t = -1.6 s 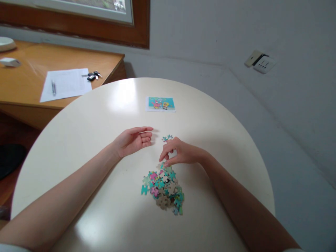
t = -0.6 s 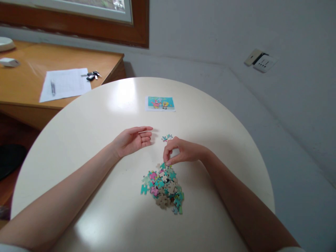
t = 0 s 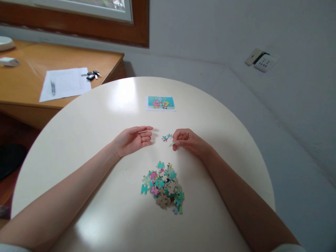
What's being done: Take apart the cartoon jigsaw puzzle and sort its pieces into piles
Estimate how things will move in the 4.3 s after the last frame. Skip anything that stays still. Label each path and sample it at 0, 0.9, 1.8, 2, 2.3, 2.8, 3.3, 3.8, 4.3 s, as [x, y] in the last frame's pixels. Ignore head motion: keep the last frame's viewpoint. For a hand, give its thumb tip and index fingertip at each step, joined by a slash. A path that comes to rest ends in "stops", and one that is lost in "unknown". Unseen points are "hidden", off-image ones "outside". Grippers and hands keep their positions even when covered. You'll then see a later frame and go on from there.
green and yellow puzzle piece: [172, 145] [169, 141] [174, 134] stops
turquoise puzzle piece: [161, 165] [161, 165] [161, 165] [161, 165] [161, 165] [161, 165] [161, 165] [161, 164] [162, 154]
left hand: [145, 130]/[151, 128] [145, 130]/[151, 128] [145, 130]/[151, 128] [145, 130]/[151, 128] [145, 130]/[151, 128] [146, 130]/[152, 129] [160, 149]/[157, 149] [164, 169]/[165, 166] [163, 158]/[161, 158]
right hand: [174, 144]/[173, 143] [169, 143]/[164, 137] [173, 129]/[174, 132] [174, 130]/[174, 133] [174, 131]/[174, 133] [174, 132]/[174, 132] [177, 127]/[177, 129] [180, 122]/[178, 126] [180, 122]/[178, 126]

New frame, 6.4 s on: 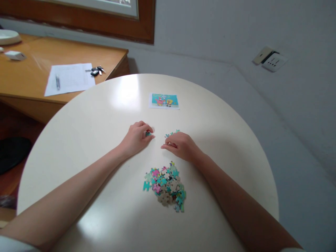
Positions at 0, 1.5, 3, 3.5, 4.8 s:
black and white puzzle piece: hidden [175, 131] hidden hidden [169, 142]
left hand: [153, 136]/[152, 134] [150, 133]/[149, 132] [148, 133]/[151, 132] [148, 133]/[152, 133] [147, 125]/[143, 126]
right hand: [161, 146]/[167, 148] [172, 131]/[170, 131] [170, 136]/[164, 134] [170, 137]/[165, 135] [153, 177]/[156, 169]

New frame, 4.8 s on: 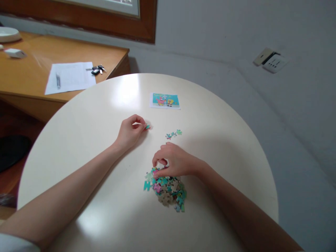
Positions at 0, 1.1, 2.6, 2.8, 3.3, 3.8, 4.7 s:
pink puzzle piece: [156, 172] [175, 134] [177, 135] [176, 136] [206, 151] stops
left hand: [148, 125]/[144, 125] [150, 123]/[144, 125] [150, 124]/[147, 124] [149, 124]/[147, 124] [149, 124]/[147, 123] [148, 125]/[147, 125] [147, 132]/[148, 134]
right hand: [154, 177]/[157, 168] [172, 132]/[173, 129] [177, 133]/[173, 130] [176, 134]/[172, 131] [168, 139]/[166, 129] [172, 134]/[167, 127] [180, 145]/[180, 131]

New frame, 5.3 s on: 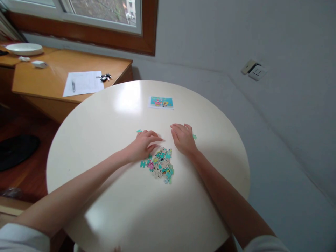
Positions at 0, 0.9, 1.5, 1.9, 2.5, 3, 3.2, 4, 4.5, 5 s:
light green puzzle piece: hidden [155, 140] [148, 135] [136, 127] stops
teal puzzle piece: hidden hidden hidden [168, 151] [168, 149] [167, 145] [167, 144] [162, 145] [159, 143] [149, 136]
left hand: [156, 145]/[162, 143] [155, 142]/[159, 139] [145, 136]/[150, 135] [135, 127]/[139, 127] [136, 128]/[139, 129] [154, 139]/[156, 141] [159, 145]/[160, 144] [160, 146]/[161, 145] [159, 145]/[159, 145] [150, 138]/[148, 139]
right hand: [173, 131]/[169, 128] [163, 150]/[160, 147] [162, 154]/[159, 152] [163, 156]/[163, 154] [165, 147]/[163, 149] [167, 143]/[163, 141] [167, 141]/[163, 140] [166, 142]/[159, 140] [167, 142]/[162, 140] [164, 150]/[164, 149]

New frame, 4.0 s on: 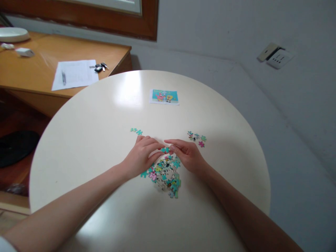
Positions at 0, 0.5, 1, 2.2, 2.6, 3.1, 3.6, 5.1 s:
teal puzzle piece: [165, 150] [163, 148] [150, 138] [154, 143] [154, 142] [155, 144] [153, 140] [139, 137]
pale green puzzle piece: hidden hidden hidden [186, 138] [186, 139] [184, 142] [178, 155] [175, 155]
left hand: [163, 152]/[165, 150] [162, 151]/[162, 150] [151, 141]/[149, 142] [154, 145]/[152, 147] [154, 144]/[153, 145] [152, 143]/[153, 146] [149, 141]/[153, 140] [142, 136]/[144, 141]
right hand: [170, 147]/[162, 143] [171, 147]/[166, 143] [169, 157]/[168, 155] [187, 136]/[186, 138] [186, 139]/[187, 142] [183, 144]/[185, 147] [178, 160]/[176, 156] [176, 155]/[179, 157]

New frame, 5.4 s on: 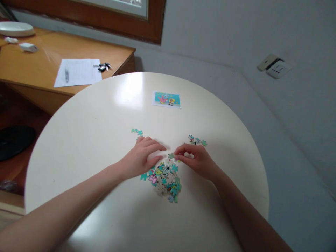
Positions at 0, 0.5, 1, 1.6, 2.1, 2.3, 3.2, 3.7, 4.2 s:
pale green puzzle piece: [171, 155] [168, 155] [157, 150] [159, 149] stops
teal puzzle piece: hidden hidden [170, 163] [170, 157] [171, 152] [171, 152] [175, 147] stops
left hand: [161, 155]/[164, 153] [162, 158]/[168, 160] [157, 153]/[160, 153] [156, 150]/[160, 149] stops
right hand: [173, 155]/[174, 158] [171, 157]/[170, 158] [169, 166]/[169, 164] [170, 159]/[170, 161] [174, 153]/[170, 152] [175, 153]/[169, 152] [177, 147]/[173, 144] [181, 145]/[175, 142] [180, 146]/[176, 142]

